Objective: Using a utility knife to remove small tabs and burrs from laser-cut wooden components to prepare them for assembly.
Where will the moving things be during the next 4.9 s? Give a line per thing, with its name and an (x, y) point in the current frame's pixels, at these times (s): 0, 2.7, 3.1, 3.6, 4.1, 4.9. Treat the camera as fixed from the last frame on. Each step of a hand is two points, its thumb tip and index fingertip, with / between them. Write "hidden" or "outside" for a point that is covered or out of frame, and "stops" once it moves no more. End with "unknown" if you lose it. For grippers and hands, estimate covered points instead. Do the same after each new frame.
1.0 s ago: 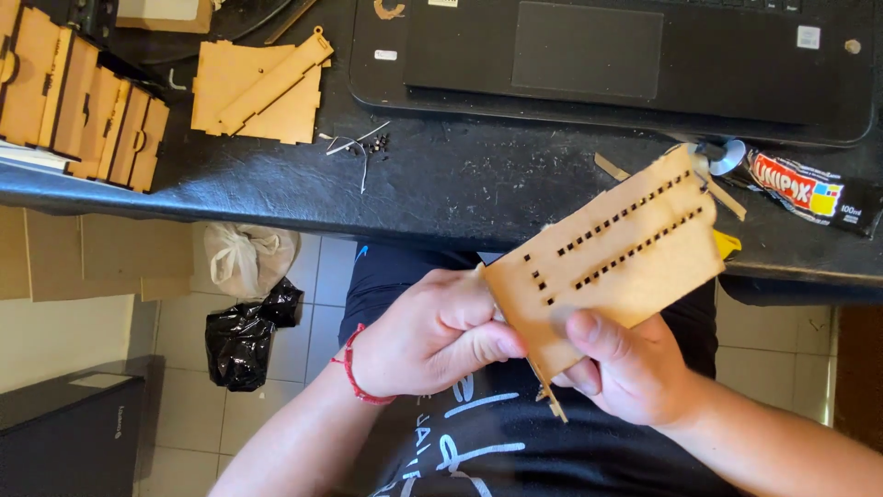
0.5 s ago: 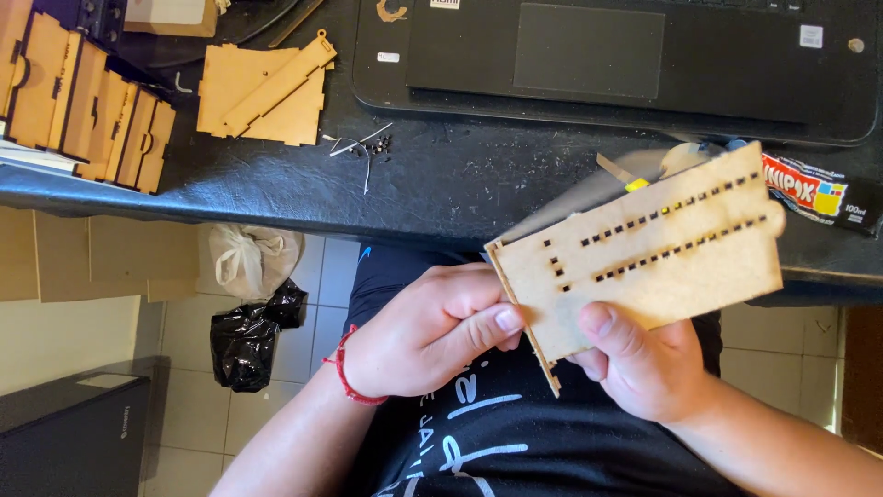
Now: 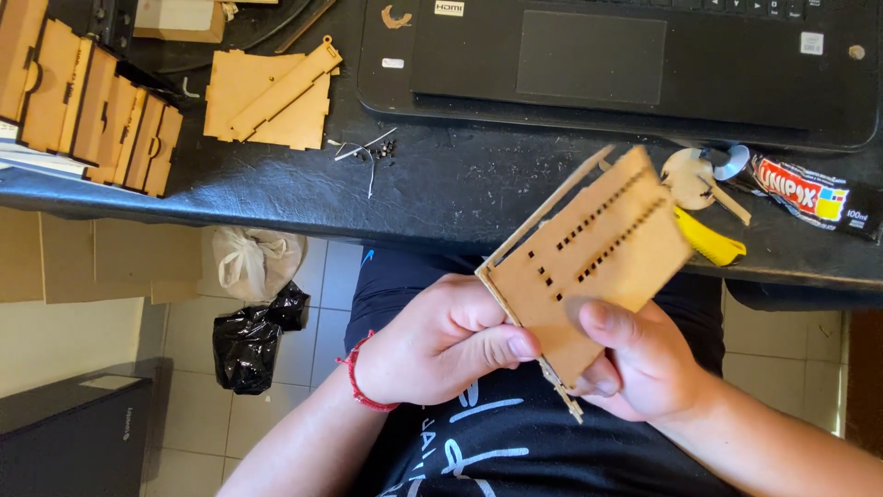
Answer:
engraved wooden panel with rows of holes: (586, 262) (441, 321) (533, 229) (575, 187) (596, 166) (609, 134)
long thin wooden offcut strip: (524, 338) hidden outside hidden hidden hidden
left hand: (527, 347)/(513, 360) (413, 307)/(433, 309) outside outside outside (484, 181)/(494, 163)

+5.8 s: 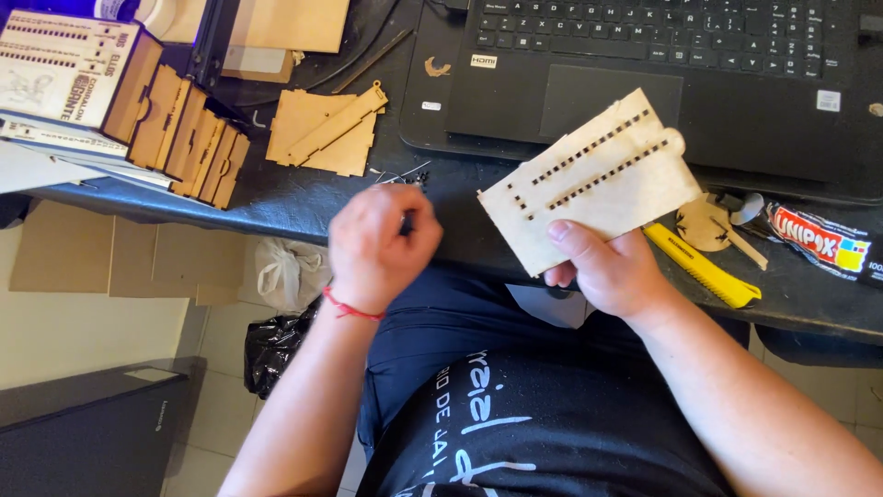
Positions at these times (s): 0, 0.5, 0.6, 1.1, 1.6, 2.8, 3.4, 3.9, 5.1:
engraved wooden panel with rows of holes: (590, 184) (581, 207) (539, 260) (498, 370) (506, 419) (552, 433) (557, 438) (553, 433) (570, 436)
yellow utility knife: (694, 262) (694, 262) (694, 262) (680, 254) (677, 255) (583, 438) (569, 393) (564, 385) (600, 381)
left hand: (412, 204)/(419, 210) (402, 211)/(393, 178) (451, 273)/(450, 218) (478, 334)/(469, 353) (495, 390)/(496, 386) (522, 373)/(530, 391) (528, 373)/(536, 394) (525, 372)/(532, 392) (545, 371)/(541, 391)
right hand: (548, 217)/(542, 249) (566, 243)/(562, 246) (551, 293)/(517, 276) (659, 278)/(672, 244) (688, 273)/(683, 238) (570, 405)/(545, 354) (579, 405)/(550, 367) (575, 403)/(546, 363) (611, 387)/(582, 356)

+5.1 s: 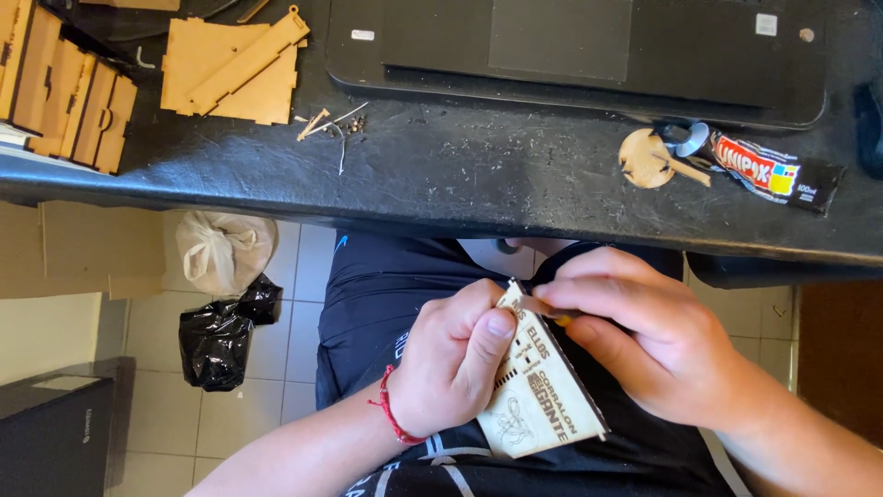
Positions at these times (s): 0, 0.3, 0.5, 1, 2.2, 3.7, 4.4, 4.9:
yellow utility knife: (563, 319) (569, 319) (565, 322) (637, 429) (567, 297) (539, 326) (617, 428) (613, 395)
left hand: (507, 317)/(502, 338) (509, 315)/(505, 338) (506, 315)/(497, 341) (498, 309)/(484, 343) (504, 329)/(503, 332) (498, 323)/(491, 338) (488, 313)/(478, 335) (497, 317)/(484, 336)
right hand: (574, 324)/(542, 297) (579, 322)/(547, 296) (575, 332)/(542, 302) (657, 429)/(600, 389) (585, 304)/(544, 277) (553, 337)/(518, 305) (638, 430)/(615, 409) (614, 396)/(596, 378)

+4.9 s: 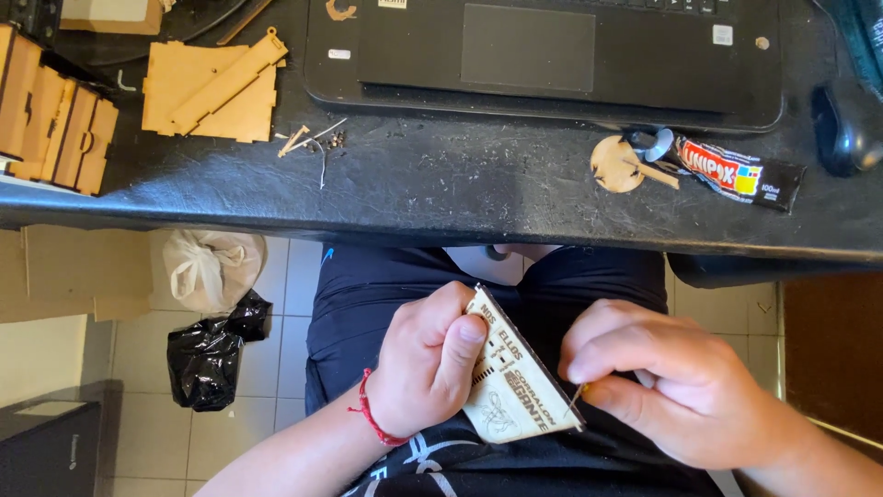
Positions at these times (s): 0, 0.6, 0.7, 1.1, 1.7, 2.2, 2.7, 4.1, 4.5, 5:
engraved wooden panel with rows of holes: (513, 373) (525, 389) (523, 389) (524, 391) (515, 393) (514, 377) (474, 318) (489, 307) (521, 329) (538, 291)
yellow utility knife: (585, 392) (523, 293) (531, 308) (562, 319) hidden hidden hidden (562, 195) stops
left hand: (473, 321)/(464, 341) (485, 342)/(483, 345) (485, 338)/(483, 343) (486, 340)/(487, 343) (478, 340)/(481, 345) (474, 324)/(472, 336) (437, 304)/(418, 300) (459, 260)/(440, 295) (482, 315)/(509, 299) (447, 346)/(457, 327)
right hand: (587, 393)/(569, 377) (513, 305)/(491, 294) (524, 318)/(505, 309) (544, 339)/(528, 317) (547, 366)/(526, 346) (599, 385)/(574, 374) (526, 224)/(503, 171) (537, 295)/(527, 259) (587, 272)/(597, 318) (651, 277)/(639, 309)

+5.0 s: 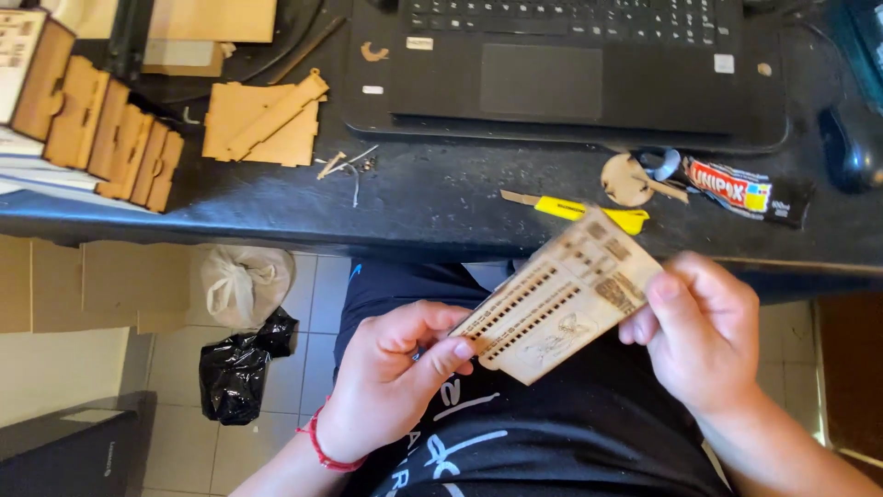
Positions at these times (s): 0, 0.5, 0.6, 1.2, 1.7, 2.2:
engraved wooden panel with rows of holes: (555, 297) (468, 298) (451, 321) (448, 415) (442, 429) (437, 433)
yellow utility knife: (577, 211) (577, 211) (577, 211) (575, 216) (500, 368) (455, 381)
left hand: (470, 345)/(480, 329) (395, 273)/(419, 278) (380, 268)/(405, 271) (423, 335)/(445, 330) (411, 358)/(451, 345) (400, 374)/(432, 343)
right hand: (661, 283)/(652, 315) (525, 357)/(531, 341) (521, 332)/(522, 300) (576, 234)/(573, 206) (509, 361)/(476, 345) (467, 409)/(450, 357)

